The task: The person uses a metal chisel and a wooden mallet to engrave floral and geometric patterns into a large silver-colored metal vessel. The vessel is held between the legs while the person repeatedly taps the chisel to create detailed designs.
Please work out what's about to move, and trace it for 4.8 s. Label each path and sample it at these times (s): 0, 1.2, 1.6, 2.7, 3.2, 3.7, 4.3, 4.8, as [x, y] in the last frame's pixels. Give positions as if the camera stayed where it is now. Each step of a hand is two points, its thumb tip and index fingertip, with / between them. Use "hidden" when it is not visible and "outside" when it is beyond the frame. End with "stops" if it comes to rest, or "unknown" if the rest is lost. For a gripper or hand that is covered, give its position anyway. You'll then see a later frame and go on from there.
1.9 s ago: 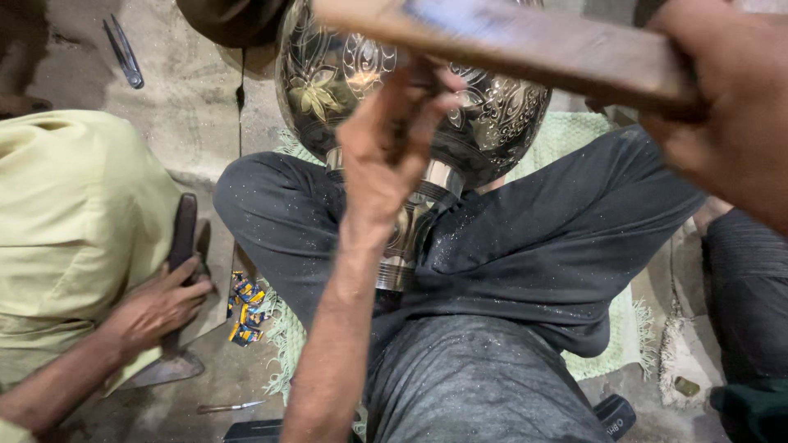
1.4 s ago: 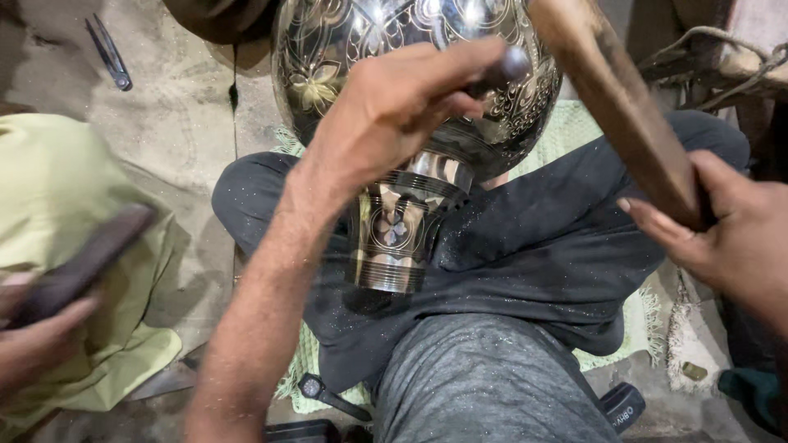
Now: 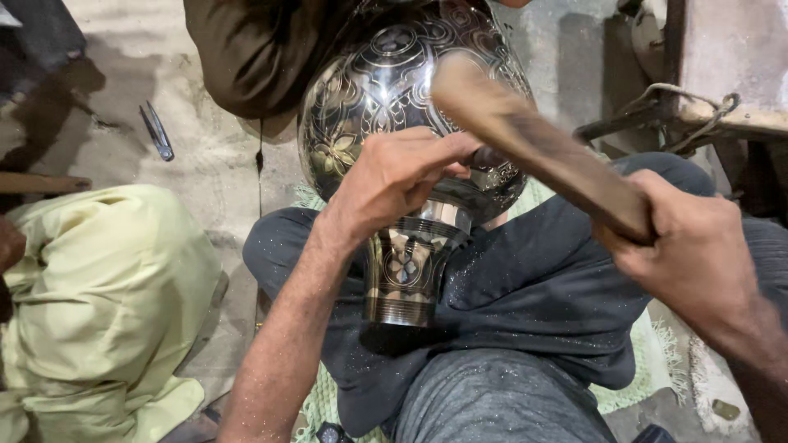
dark metal chisel: [483, 158] [484, 167] [488, 166] [482, 141] [491, 143] [493, 158] [495, 164] [489, 169]
flat wooden mallet stick: [548, 154] [670, 172] [585, 160] [586, 146] [700, 190] [562, 169] [588, 173] [584, 174]
left hand: [439, 162]/[475, 139] [462, 179]/[489, 150] [460, 175]/[494, 146] [457, 156]/[486, 121] [472, 164]/[487, 128] [471, 172]/[494, 144] [468, 168]/[508, 144] [470, 171]/[491, 148]
right hand: [596, 224]/[613, 206] [590, 222]/[607, 205] [588, 215]/[609, 190] [618, 233]/[637, 207] [620, 212]/[640, 216] [588, 244]/[604, 225] [590, 234]/[609, 231] [589, 236]/[611, 226]

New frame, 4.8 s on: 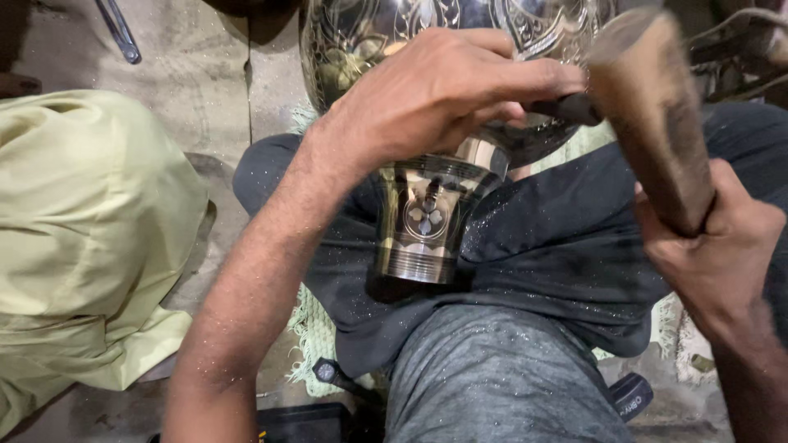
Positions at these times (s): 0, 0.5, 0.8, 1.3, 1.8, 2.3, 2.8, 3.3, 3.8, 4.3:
dark metal chisel: [561, 106] [590, 75] [591, 111] [583, 113] [572, 115] [562, 116] [561, 117] [560, 131] [561, 133] [536, 123]
flat wooden mallet stick: [655, 123] [652, 148] [651, 161] [773, 221] [760, 223] [647, 127] [663, 141] [772, 187] [769, 212] [629, 169]
left hand: [530, 105]/[575, 74] [551, 93]/[639, 52] [545, 87]/[615, 94] [546, 103]/[620, 87] [538, 124]/[620, 93] [529, 100]/[605, 92] [531, 114]/[602, 86] [526, 102]/[597, 101] [526, 112]/[584, 113] [520, 111]/[587, 115]
right hand: [641, 200]/[672, 190] [600, 235]/[622, 219] [607, 234]/[633, 219] [629, 228]/[654, 230] [625, 212]/[660, 207] [616, 214]/[641, 192] [652, 203]/[679, 213] [644, 200]/[672, 191] [644, 205]/[669, 213] [638, 212]/[661, 197]

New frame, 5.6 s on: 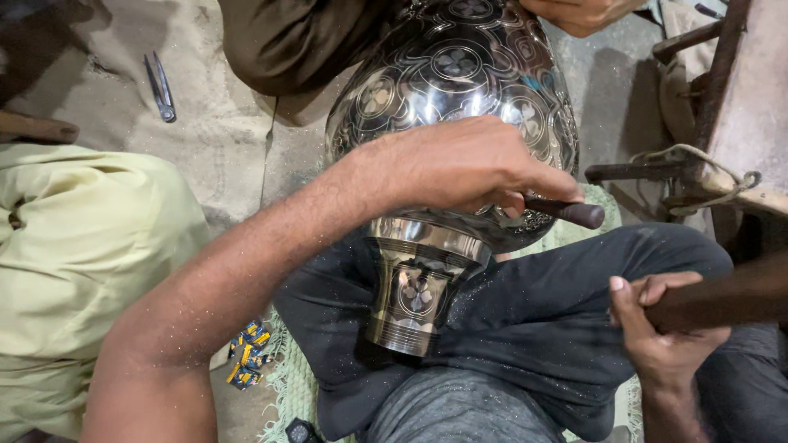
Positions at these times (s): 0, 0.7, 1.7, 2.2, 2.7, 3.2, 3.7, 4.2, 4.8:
dark metal chisel: [558, 209] [539, 197] [531, 192] [287, 143] [302, 193] [315, 239] [328, 281] [349, 272] [336, 286]
flat wooden mallet stick: [724, 298] [592, 220] [732, 296] [615, 217] [692, 201] [697, 209] [495, 342] [463, 356] [463, 356]
large engraved silver vessel: [452, 135] [452, 135] [452, 135] [452, 135] [452, 135] [452, 135] [452, 135] [517, 133] [507, 141]
left hand: [524, 207]/[582, 199] [506, 189]/[560, 180] [500, 196]/[546, 169] [315, 164]/[299, 133] [384, 391]/[450, 408] [479, 415]/outside [369, 280]/[336, 267] [392, 275]/[355, 267] [360, 288]/[335, 275]
right hand: [618, 285]/[639, 293] [585, 287]/[606, 264] [646, 270]/[669, 257] [608, 284]/[629, 262] [618, 259]/[641, 259] [620, 269]/[644, 255] [570, 340]/[566, 307] [515, 295]/[536, 247] [547, 263]/[558, 228]

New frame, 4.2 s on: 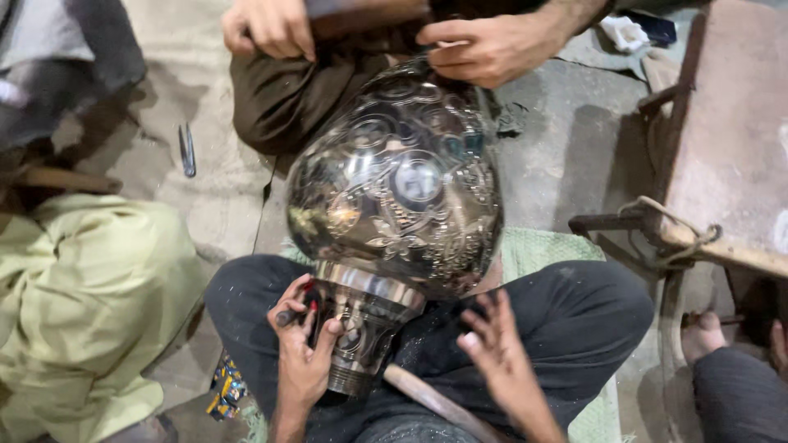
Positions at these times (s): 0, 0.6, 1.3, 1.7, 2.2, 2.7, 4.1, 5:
dark metal chisel: [295, 313] [291, 326] [289, 317] [252, 270] [275, 203] [255, 173] [452, 160] [472, 205]
flat wooden mallet stick: [443, 406] [443, 406] [443, 406] [443, 406] [443, 406] [443, 406] [510, 354] [521, 229]
large engraved silver vessel: [396, 194] [425, 197] [428, 185] [395, 202] [407, 205] [394, 200] [393, 187] [393, 187]
left hand: [335, 317]/[302, 309] [314, 329]/[293, 315] [305, 322]/[291, 310] [241, 272]/[252, 259] [240, 197]/[289, 194] [242, 158]/[257, 158] [456, 193]/[458, 134] [472, 218]/[468, 181]
right hand: [471, 342]/[500, 294] [506, 310]/[526, 274] [498, 211]/[486, 201] [503, 185]/[481, 180] [495, 164]/[471, 166] [442, 192]/[432, 190] [523, 404]/[521, 369] [593, 263]/[599, 249]

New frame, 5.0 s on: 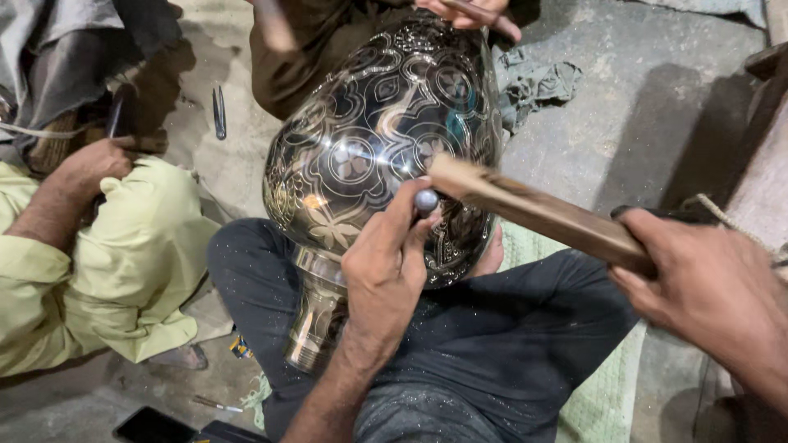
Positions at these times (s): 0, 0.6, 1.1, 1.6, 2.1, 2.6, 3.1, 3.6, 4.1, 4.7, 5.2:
dark metal chisel: [424, 204] [399, 258] [394, 268] [398, 262] [400, 247] [445, 184] [480, 199] [479, 198] [480, 202] [482, 206] [480, 200]
flat wooden mallet stick: [544, 215] [492, 197] [479, 209] [468, 213] [433, 127] [593, 120] [553, 208] [613, 185] [547, 186] [612, 192] [588, 180]
left hand: [429, 218]/[415, 178] [415, 225]/[406, 218] [410, 236]/[408, 235] [409, 242]/[407, 226] [416, 227]/[410, 220] [430, 202]/[447, 158] [458, 215]/[493, 184] [451, 210]/[484, 183] [455, 216]/[489, 185] [450, 205]/[488, 187] [461, 217]/[489, 191]
right hand: [619, 270]/[633, 253] [592, 234]/[596, 204] [576, 200]/[589, 201] [569, 173]/[585, 186] [562, 190]/[574, 180] [578, 263]/[595, 215] [579, 284]/[601, 254] [578, 261]/[600, 248] [575, 256]/[578, 241] [588, 257]/[602, 240] [578, 260]/[597, 244]

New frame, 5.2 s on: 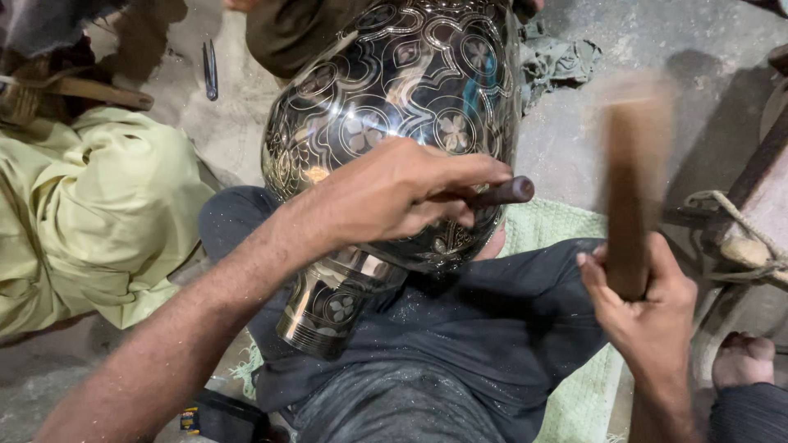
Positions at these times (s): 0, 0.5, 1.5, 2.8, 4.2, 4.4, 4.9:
dark metal chisel: [495, 194] [499, 201] [500, 213] [494, 234] [487, 253] [486, 253] [491, 234]
flat wooden mallet stick: [632, 191] [606, 209] [647, 225] [539, 241] [619, 301] [557, 276] [589, 241]
left hand: [472, 211]/[507, 186] [467, 212]/[511, 188] [460, 209]/[516, 190] [464, 226]/[504, 228] [458, 248]/[496, 242] [456, 245]/[495, 240] [460, 219]/[506, 226]
right hand: [586, 264]/[609, 250] [566, 271]/[587, 257] [569, 269]/[588, 267] [527, 315]/[540, 292] [541, 304]/[563, 308] [539, 303]/[554, 322] [541, 303]/[556, 292]

